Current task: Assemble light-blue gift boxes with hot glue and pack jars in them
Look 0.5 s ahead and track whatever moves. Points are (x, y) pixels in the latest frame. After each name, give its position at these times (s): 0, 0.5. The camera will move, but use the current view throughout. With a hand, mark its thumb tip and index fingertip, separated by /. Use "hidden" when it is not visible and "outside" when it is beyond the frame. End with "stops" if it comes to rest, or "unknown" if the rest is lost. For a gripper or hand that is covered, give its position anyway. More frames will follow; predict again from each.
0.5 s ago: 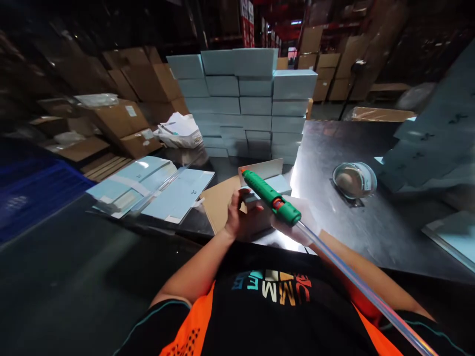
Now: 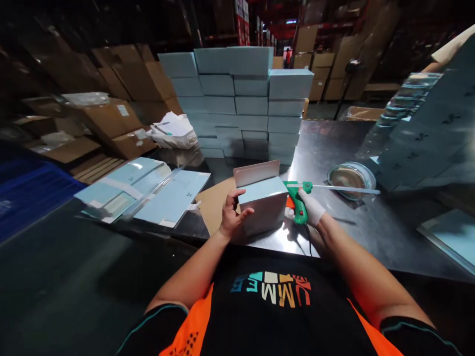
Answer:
green hot glue gun: (296, 196) (292, 215)
right hand: (296, 185)/(289, 202) (268, 188)/(267, 176)

